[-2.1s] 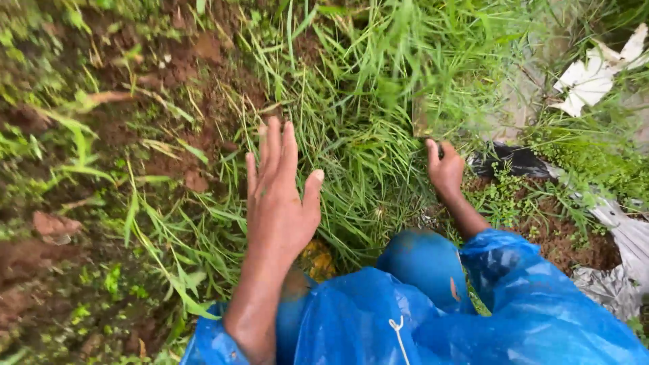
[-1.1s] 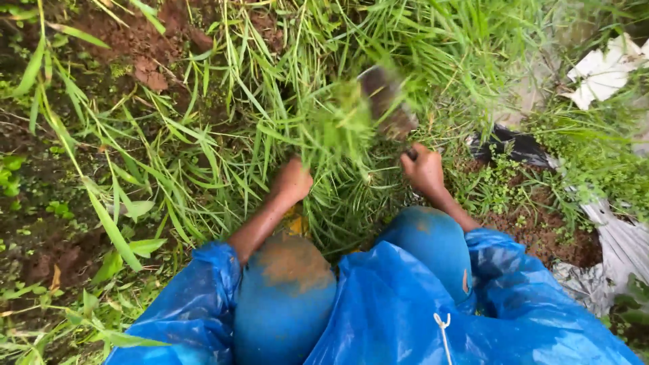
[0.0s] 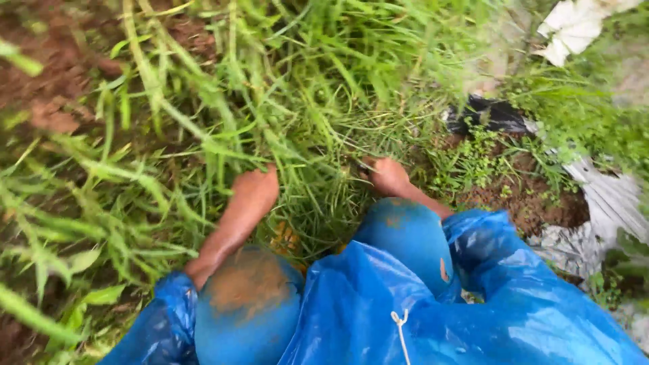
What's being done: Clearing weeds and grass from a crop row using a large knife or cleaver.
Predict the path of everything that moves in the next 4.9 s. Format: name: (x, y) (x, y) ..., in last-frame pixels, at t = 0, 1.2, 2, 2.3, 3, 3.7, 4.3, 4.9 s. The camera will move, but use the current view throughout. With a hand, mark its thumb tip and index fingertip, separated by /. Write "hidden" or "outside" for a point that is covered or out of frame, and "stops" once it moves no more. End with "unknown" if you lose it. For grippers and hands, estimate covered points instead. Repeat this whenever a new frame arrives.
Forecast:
cleaver with black handle: (351, 164) (361, 179) (468, 232) (530, 294) outside outside outside outside
bunch of long grass: (259, 147) (291, 154) (346, 119) (274, 152) hidden hidden hidden hidden
left hand: (276, 183)/(275, 176) (266, 185)/(266, 199) (289, 173)/(291, 167) (227, 208)/(227, 192) (241, 227)/(240, 195) (370, 191)/(375, 140) unknown
right hand: (362, 177)/(369, 172) (369, 193)/(376, 189) (464, 272)/(460, 286) (523, 357)/outside outside outside outside outside

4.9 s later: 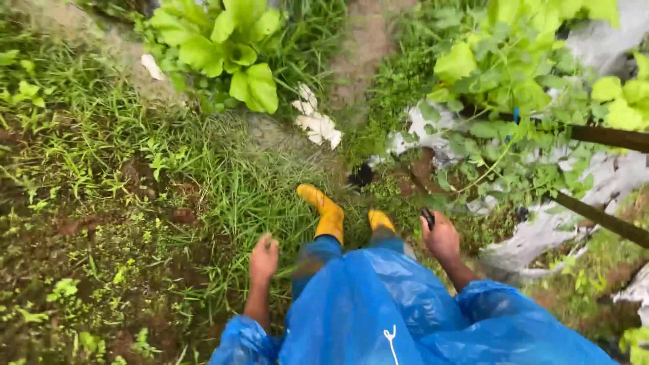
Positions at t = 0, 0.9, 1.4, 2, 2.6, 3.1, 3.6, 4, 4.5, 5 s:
cleaver with black handle: (418, 190) (407, 134) (404, 135) (412, 120) (400, 118) (408, 116) (400, 112) (406, 108) (400, 106) (409, 99)
left hand: (277, 246)/(272, 240) (280, 35)/(274, 19) (278, 37)/(277, 12) (297, 26)/outside outside outside (285, 4)/outside (291, 35)/outside (291, 42)/outside (290, 39)/outside
right hand: (425, 224)/(431, 218) (391, 165)/(397, 168) (384, 157)/(386, 161) (400, 129)/(398, 133) (389, 122)/(385, 129) (388, 126)/(383, 132) (384, 124)/(377, 131) (388, 117)/(386, 123) (383, 116)/(375, 122) (392, 108)/(393, 116)

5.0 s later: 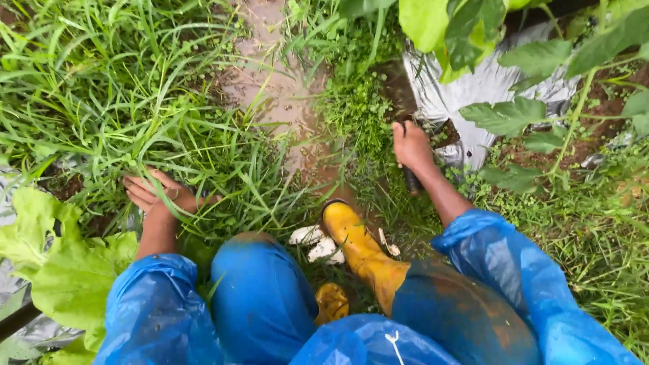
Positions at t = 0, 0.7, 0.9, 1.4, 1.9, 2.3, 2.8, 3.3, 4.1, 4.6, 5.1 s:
cleaver with black handle: (400, 96) (392, 93) (405, 102) (383, 138) (392, 151) (400, 152) (396, 151) (416, 153) (424, 180) (425, 198) (431, 182)
left hand: (213, 210)/(152, 173) (201, 201)/(150, 168) (205, 200)/(150, 167) (184, 188)/(140, 171) (190, 174)/(139, 167) (200, 183)/(142, 167) (178, 175)/(143, 166) (165, 173)/(140, 167) (179, 176)/(140, 163) (210, 193)/(144, 161) (197, 194)/(141, 166)
right hand: (395, 130)/(404, 132) (381, 131)/(390, 138) (394, 141)/(401, 150) (386, 169)/(392, 177) (395, 183)/(397, 188) (402, 186)/(411, 185) (399, 186)/(404, 187) (418, 195)/(419, 204) (421, 218)/(428, 222) (426, 226)/(433, 227) (425, 216)/(433, 225)

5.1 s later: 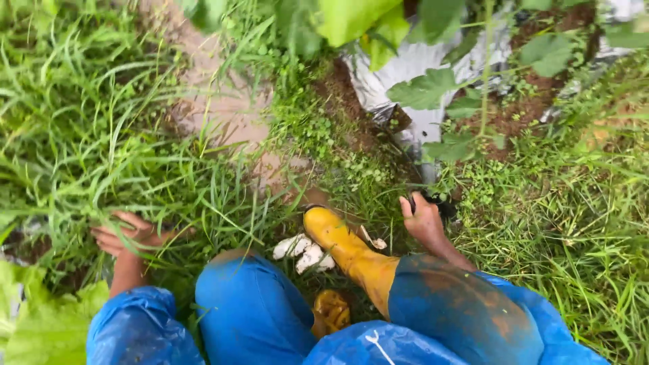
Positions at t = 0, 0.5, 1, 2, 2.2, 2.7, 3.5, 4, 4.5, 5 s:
cleaver with black handle: (400, 167) (393, 159) (366, 132) (360, 139) (356, 102) (337, 97) (337, 78) (336, 74) (338, 57) (315, 26)
left hand: (172, 227)/(110, 211) (189, 228)/(116, 213) (188, 227)/(117, 212) (175, 207)/(117, 206) (173, 215)/(118, 208) (176, 213)/(131, 203) (193, 227)/(128, 206) (200, 227)/(130, 209) (188, 228)/(129, 204) (192, 241)/(133, 207)
right hand: (400, 202)/(411, 209) (395, 199)/(402, 201) (373, 173)/(381, 179) (358, 175)/(370, 176) (358, 141)/(364, 155) (336, 130)/(350, 141) (339, 110)/(353, 115) (338, 104)/(349, 117) (352, 95)/(364, 99) (322, 67)/(331, 68)

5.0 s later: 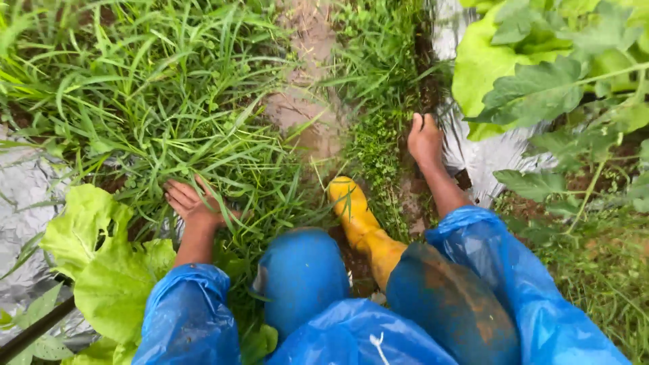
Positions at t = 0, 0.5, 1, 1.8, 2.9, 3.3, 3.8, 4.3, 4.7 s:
cleaver with black handle: (425, 86) (420, 83) (415, 93) (416, 76) (423, 104) (422, 87) (419, 92) (411, 101) (387, 118)
left hand: (233, 225)/(195, 175) (235, 210)/(200, 177) (242, 219)/(196, 179) (248, 220)/(198, 178) (249, 225)/(202, 177) (247, 224)/(201, 175) (243, 207)/(200, 176) (254, 219)/(204, 180) (255, 219)/(205, 182)
right hand: (417, 120)/(420, 122) (408, 116)/(411, 122) (403, 129)/(410, 137) (409, 109)/(414, 118) (415, 126)/(418, 140) (412, 118)/(417, 128) (411, 119)/(410, 135) (401, 129)/(407, 142) (389, 147)/(393, 164)

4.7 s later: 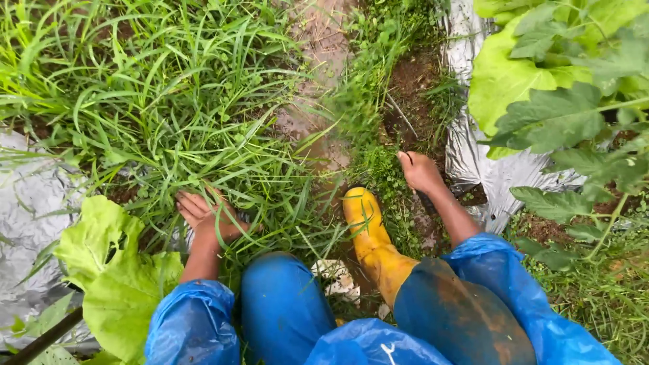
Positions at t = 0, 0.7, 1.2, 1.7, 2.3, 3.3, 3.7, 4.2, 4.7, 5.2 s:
cleaver with black handle: (400, 124) (432, 137) (429, 129) (432, 113) (443, 110) (427, 96) (402, 105) (424, 70) (423, 65) (416, 78)
right hand: (401, 154)/(405, 171) (425, 164)/(428, 177) (417, 157)/(424, 169) (422, 141)/(431, 149) (428, 142)/(430, 152) (424, 129)/(419, 148) (409, 136)/(407, 159) (412, 97)/(412, 114) (409, 98)/(418, 119) (406, 103)/(411, 128)

